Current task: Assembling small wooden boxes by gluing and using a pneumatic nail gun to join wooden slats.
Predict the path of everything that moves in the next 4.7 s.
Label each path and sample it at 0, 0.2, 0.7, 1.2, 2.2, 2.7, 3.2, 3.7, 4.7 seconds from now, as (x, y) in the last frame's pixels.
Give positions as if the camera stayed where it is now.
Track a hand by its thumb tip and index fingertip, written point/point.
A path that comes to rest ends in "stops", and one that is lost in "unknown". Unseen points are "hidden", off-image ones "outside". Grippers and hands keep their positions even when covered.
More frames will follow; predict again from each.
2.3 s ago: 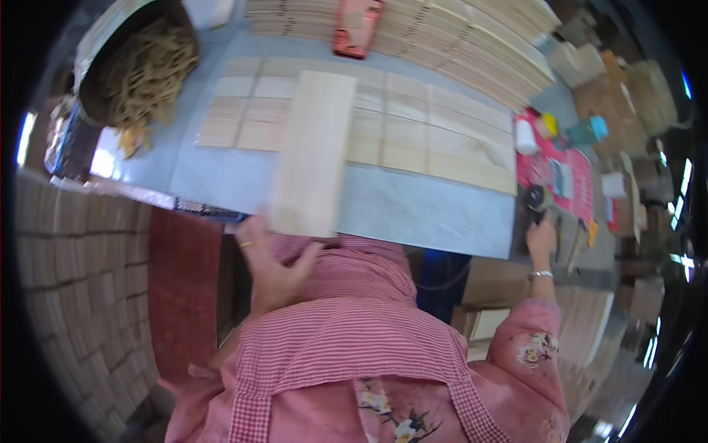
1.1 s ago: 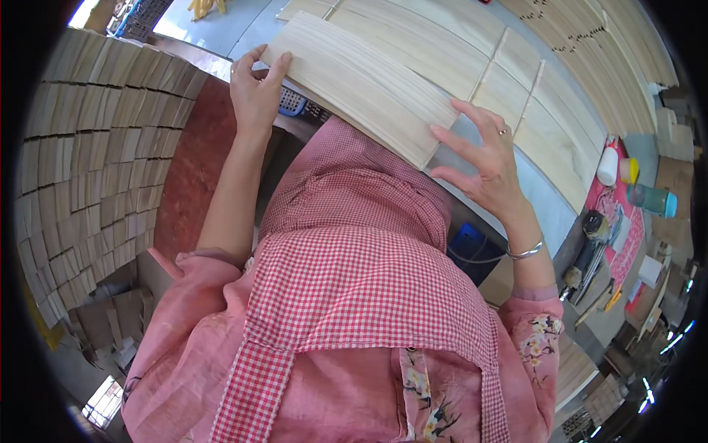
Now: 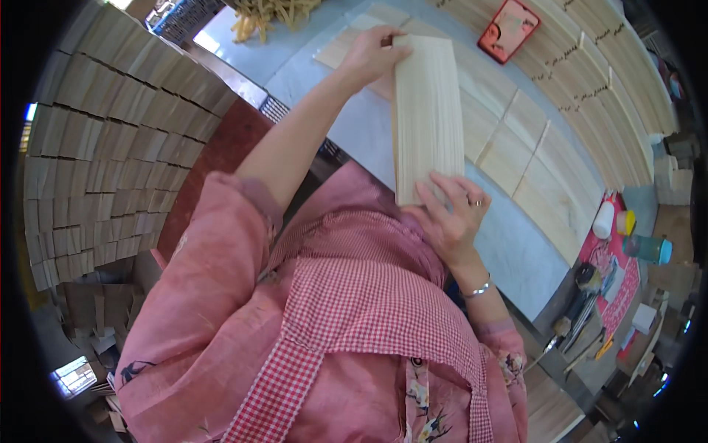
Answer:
left hand: (405, 51)/(403, 36) (419, 54)/(418, 43) (414, 54)/(410, 39) (415, 58)/(416, 47) (418, 53)/(407, 51) (418, 67)/(412, 51) (401, 204)/(422, 183) (406, 202)/(423, 188) (416, 205)/(430, 190)
right hand: (407, 204)/(419, 185) (401, 204)/(415, 184) (407, 202)/(417, 182) (414, 207)/(416, 187) (421, 206)/(422, 184) (422, 205)/(422, 185) (424, 205)/(424, 186) (455, 212)/(457, 194) (556, 310)/(573, 302)

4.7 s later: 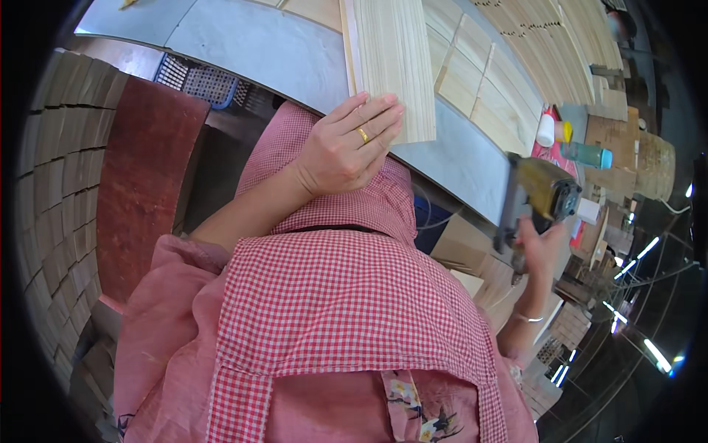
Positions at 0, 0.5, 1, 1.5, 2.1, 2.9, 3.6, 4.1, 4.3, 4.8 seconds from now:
wooden box with bottom panel: (389, 58) (393, 66) (391, 68) (390, 62) (389, 110) (387, 115) (442, 130) (445, 129) (446, 130) (443, 123)
yellow pneumatic nail gun: (539, 202) (485, 196) (478, 197) (507, 218) (523, 221) (517, 208) (520, 237) (510, 216) (509, 214) (524, 209)
left hand: (384, 142)/(400, 124) (386, 148)/(404, 127) (387, 147)/(405, 127) (375, 103)/(441, 80) (442, 149)/(461, 92) (440, 150)/(460, 97) (422, 152)/(455, 100) (415, 141)/(444, 100) (416, 141)/(444, 101) (389, 132)/(438, 66)
right hand: (527, 219)/(539, 210) (457, 224)/(484, 201) (446, 227)/(464, 211) (481, 237)/(487, 233) (507, 235)/(510, 233) (503, 223)/(507, 218) (504, 249)/(507, 248) (493, 232)/(497, 226) (490, 232)/(493, 227) (494, 226)/(502, 220)

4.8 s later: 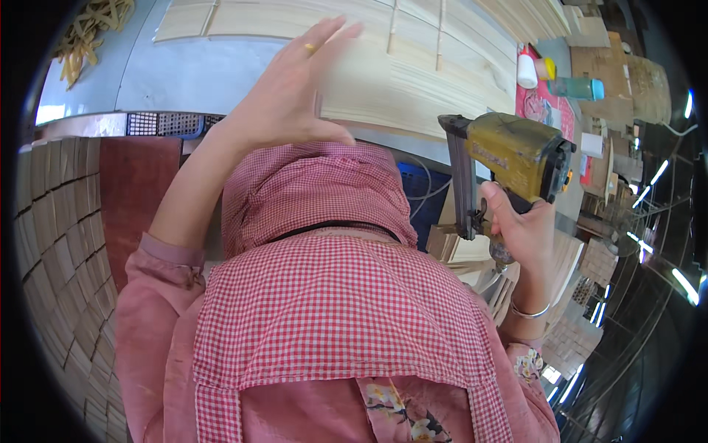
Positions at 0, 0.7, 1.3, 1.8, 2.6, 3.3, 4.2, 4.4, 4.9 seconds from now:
wooden box with bottom panel: (400, 94) (395, 77) (402, 69) (394, 61) (388, 95) (178, 44) hidden hidden (266, 16)
yellow pneumatic nail gun: (512, 164) (425, 137) (429, 114) (414, 80) (563, 130) (523, 138) (530, 145) stops
left hand: (349, 118)/(375, 37) (331, 126)/(343, 34) (339, 124)/(339, 32) (339, 126)/(336, 33) (317, 127)/(303, 40) (143, 125)/(200, 122) (129, 150)/(110, 141) (122, 147)/(101, 130) (287, 104)/(289, 76)
right hand: (482, 190)/(491, 180) (409, 180)/(427, 156) (413, 152)/(430, 143) (409, 121)/(429, 105) (544, 151)/(554, 144) (518, 153)/(532, 147) (480, 112)/(491, 101) (442, 101)/(453, 79) (325, 56)/(318, 51)

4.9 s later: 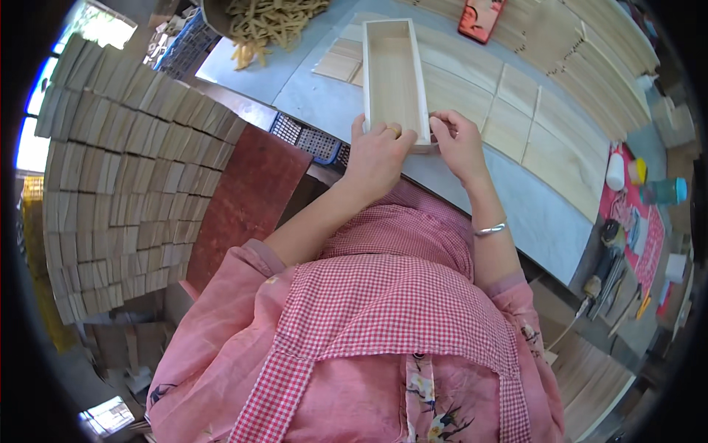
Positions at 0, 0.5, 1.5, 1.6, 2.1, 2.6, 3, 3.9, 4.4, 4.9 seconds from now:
wooden box with bottom panel: (395, 83) (395, 81) (395, 85) (395, 87) (398, 78) (395, 81) (397, 82) (301, 26) hidden (48, 147)
left hand: (399, 154)/(405, 134) (410, 158)/(426, 117) (408, 161)/(425, 120) (407, 160)/(425, 121) (411, 154)/(426, 120) (409, 153)/(422, 112) (369, 152)/(369, 137) (276, 130)/(260, 87) unknown
right hand: (433, 125)/(430, 121) (430, 130)/(427, 129) (425, 162)/(425, 149) (422, 165)/(421, 153) (417, 160)/(419, 153) (421, 160)/(425, 149) (424, 153)/(426, 143) (388, 173)/(396, 107) (363, 182)/(359, 152) (366, 181)/(368, 166)

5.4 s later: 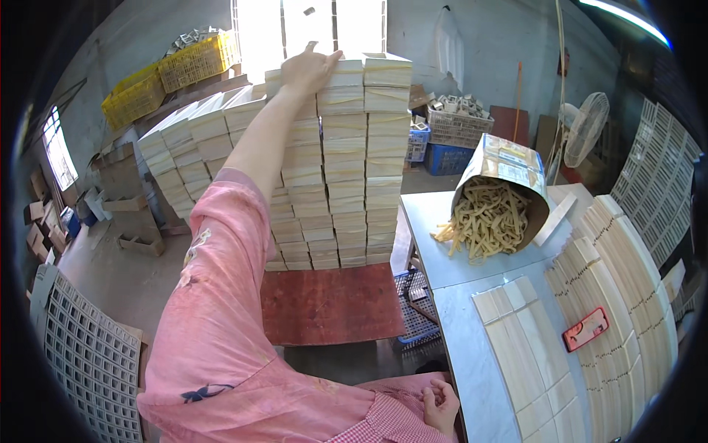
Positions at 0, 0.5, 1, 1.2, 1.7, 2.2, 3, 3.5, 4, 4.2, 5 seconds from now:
long grooved folding wooden slat: (507, 365) (507, 365) (507, 365) (510, 393) (516, 397) (537, 388) (522, 384) (512, 404) (508, 401) (511, 401) (518, 405)
short wooden side slat: hidden hidden hidden hidden hidden outside outside outside outside outside (516, 410)
left hand: (338, 54)/(321, 69) (339, 57)/(321, 66) (380, 118)/(379, 106) (475, 234)/(487, 217) (466, 310)/(466, 308) (492, 350)/(498, 345) (487, 335)/(498, 336) (483, 363)/(499, 361) (502, 362)/(507, 353) (503, 359)/(504, 352) (468, 374)/(501, 359)
right hand: (425, 394)/(430, 385) (423, 398)/(426, 392) outside outside outside outside/(566, 438) (550, 429)/(560, 415) outside/(526, 442) outside outside (486, 434)/(491, 423)

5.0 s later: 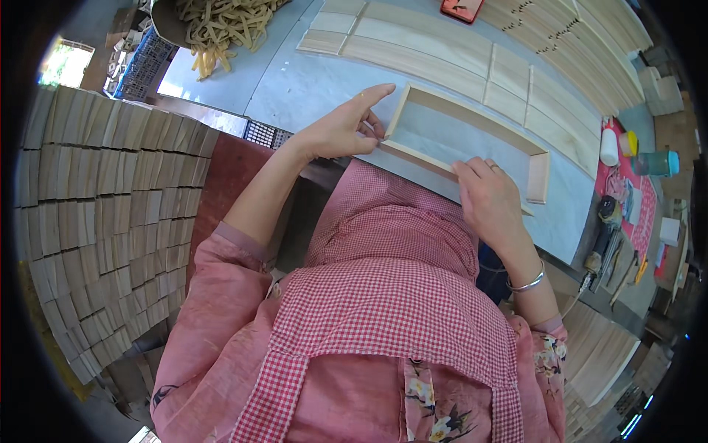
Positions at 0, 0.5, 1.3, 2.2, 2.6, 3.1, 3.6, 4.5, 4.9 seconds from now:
long grooved folding wooden slat: (470, 116) (473, 119) (467, 121) (460, 121) (463, 124) (474, 125) (484, 124) (475, 111) (472, 102)
short wooden side slat: (454, 174) (463, 164) (520, 169) (520, 170) (509, 161) (477, 153) (470, 154) (487, 116) (495, 109)
left hand: (371, 140)/(390, 90) (381, 152)/(400, 91) (381, 155)/(398, 89) (380, 157)/(392, 89) (380, 157)/(394, 91) (388, 163)/(415, 98) (395, 162)/(422, 91) (393, 140)/(408, 73) (391, 130)/(402, 63)
right hand: (468, 183)/(459, 167) (467, 180)/(462, 169) (538, 183)/(540, 185) (520, 207)/(539, 182) (521, 210)/(542, 191) (520, 215)/(544, 164) (525, 217)/(557, 156) (528, 195)/(555, 134) (525, 189)/(551, 129)

